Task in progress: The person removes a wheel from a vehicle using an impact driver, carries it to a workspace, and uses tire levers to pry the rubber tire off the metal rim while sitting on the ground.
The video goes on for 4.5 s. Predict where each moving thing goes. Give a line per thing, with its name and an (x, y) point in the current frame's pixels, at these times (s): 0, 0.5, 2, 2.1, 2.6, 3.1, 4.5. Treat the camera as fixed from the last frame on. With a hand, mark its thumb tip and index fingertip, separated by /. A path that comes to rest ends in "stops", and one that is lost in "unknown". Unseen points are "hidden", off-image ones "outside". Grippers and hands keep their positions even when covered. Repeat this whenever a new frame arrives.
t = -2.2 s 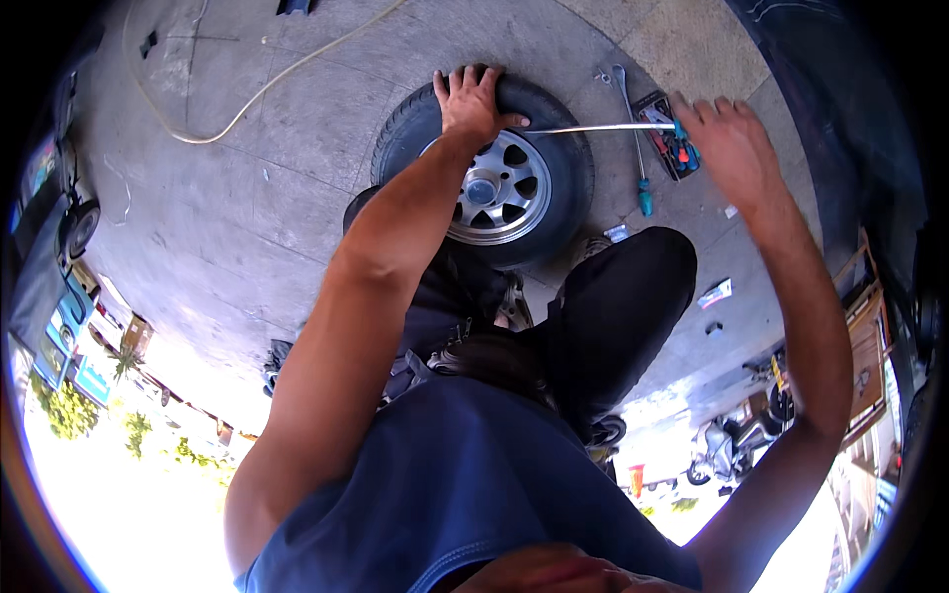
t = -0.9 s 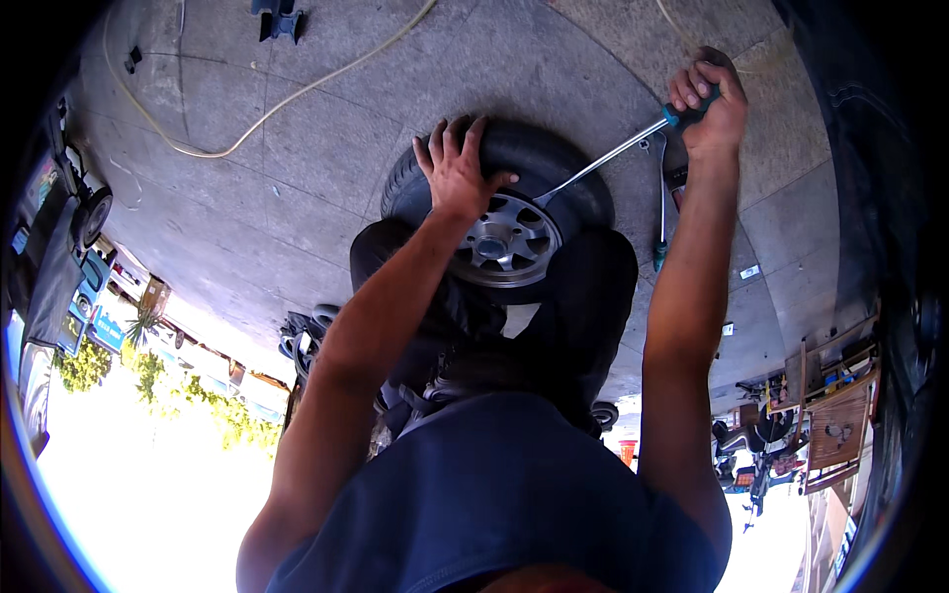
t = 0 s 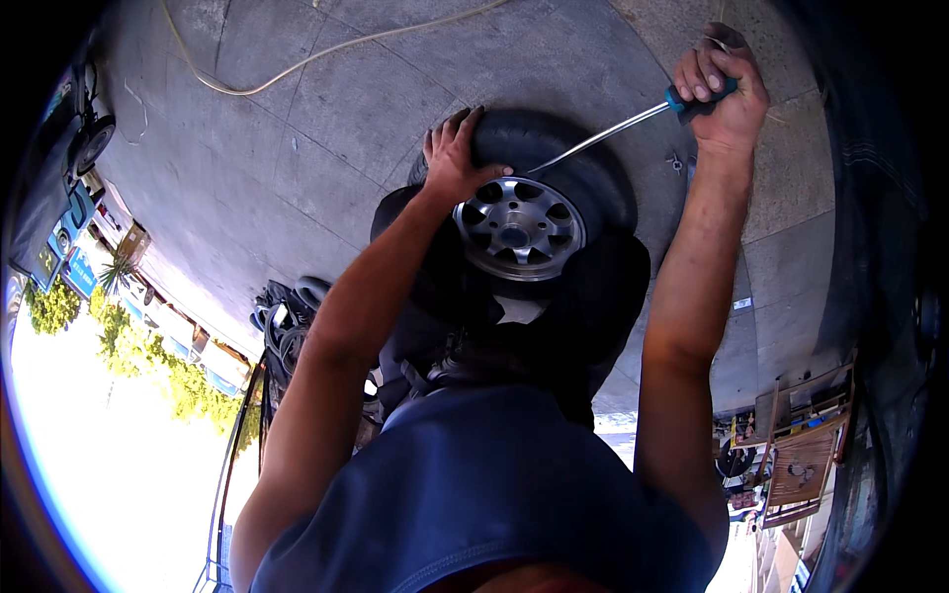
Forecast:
long screwdriver with teal handle: (635, 120) (577, 66) (672, 165) (670, 162) (663, 132) (703, 198) (699, 229)
left hand: (510, 174)/(478, 108) (519, 169)/(483, 112) (544, 177)/(530, 106) (544, 179)/(532, 107) (545, 178)/(528, 109) (549, 174)/(533, 104) (572, 189)/(591, 126)
right hand: (722, 55)/(702, 30) outside (772, 132)/(765, 122) (767, 126)/(761, 117) (717, 80)/(713, 71) (799, 183)/(795, 173) (749, 229)/(754, 223)

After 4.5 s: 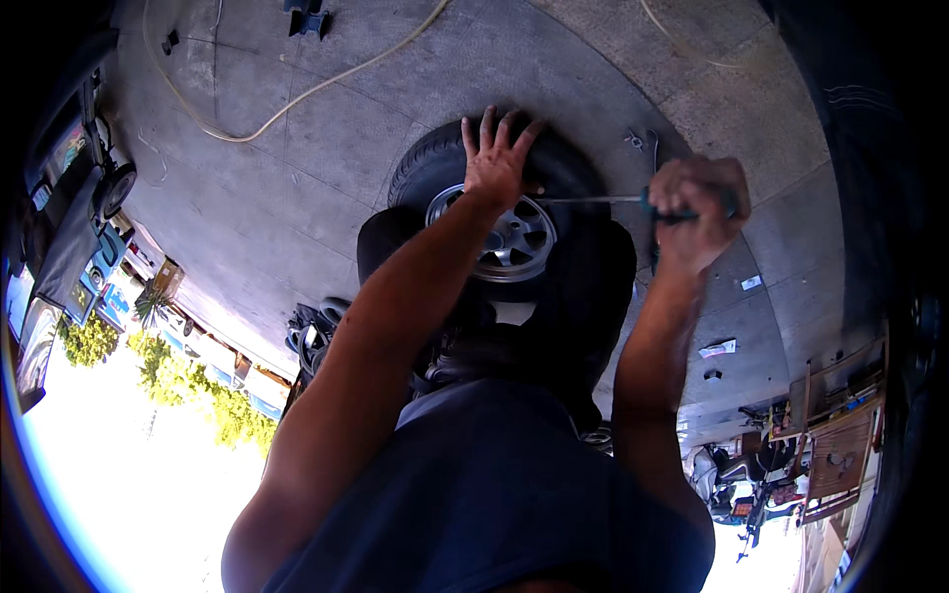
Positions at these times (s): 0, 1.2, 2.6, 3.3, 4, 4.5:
long screwdriver with teal handle: (630, 199) (642, 219) (587, 290) (670, 369) (475, 411) (534, 344)
left hand: (535, 185)/(541, 119) (558, 190)/(576, 146) (563, 181)/(583, 136) (379, 219)/(352, 205) (393, 276)/(388, 270) (411, 279)/(407, 273)
right hand: (691, 187)/(695, 179) (740, 218)/(734, 217) (624, 279)/(623, 279) (720, 383)/(734, 378) (473, 431)/(452, 444) (542, 359)/(540, 366)

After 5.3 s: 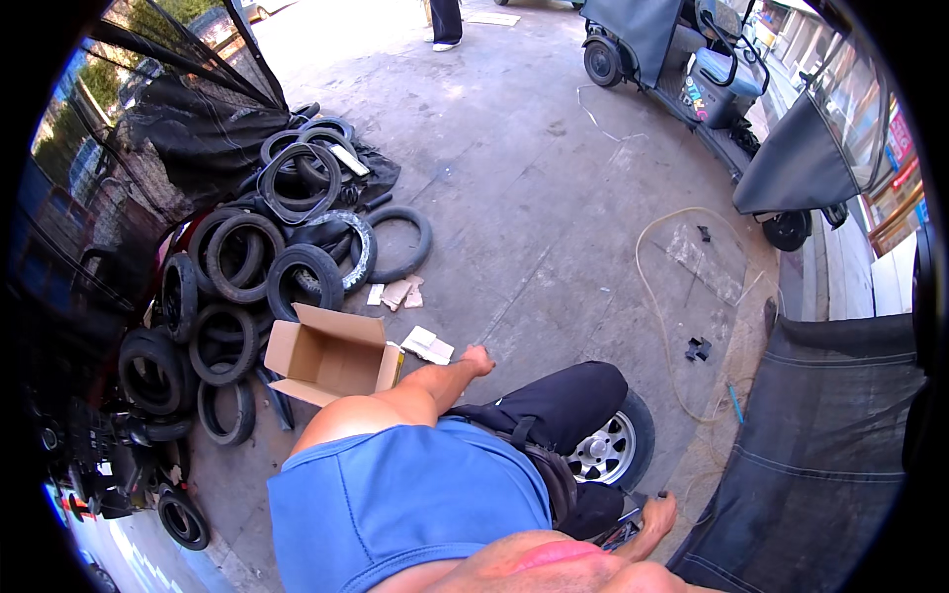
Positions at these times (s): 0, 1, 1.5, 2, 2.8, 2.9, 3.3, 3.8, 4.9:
long screwdriver with teal handle: (639, 504) (650, 505) (671, 504) (663, 500) (661, 497) stops
left hand: (496, 363)/(484, 355) (489, 362)/(479, 352) (472, 366)/(459, 363) (487, 370)/(475, 364) stops
right hand: (651, 502)/(663, 496) (656, 510)/(665, 508) (674, 509)/(681, 503) (671, 503)/(678, 501) (669, 493)/(683, 491) (668, 493)/(682, 491) (669, 493)/(683, 492) (671, 492)/(684, 492) (663, 483)/(678, 485)

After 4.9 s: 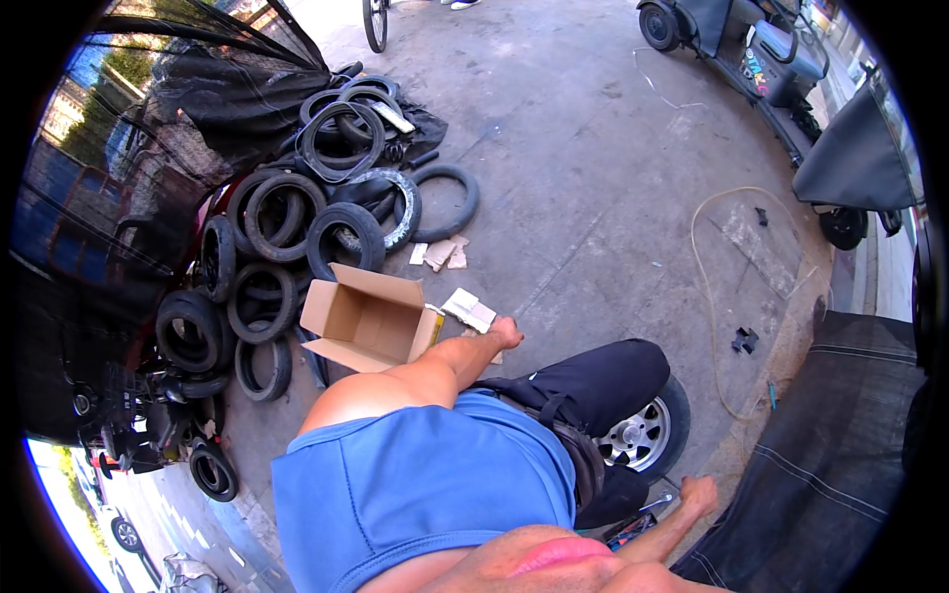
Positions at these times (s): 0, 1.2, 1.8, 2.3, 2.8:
right hand: (688, 480)/(702, 485) (677, 480)/(691, 486) (674, 485)/(688, 490) (672, 491)/(685, 497) (671, 491)/(685, 498)

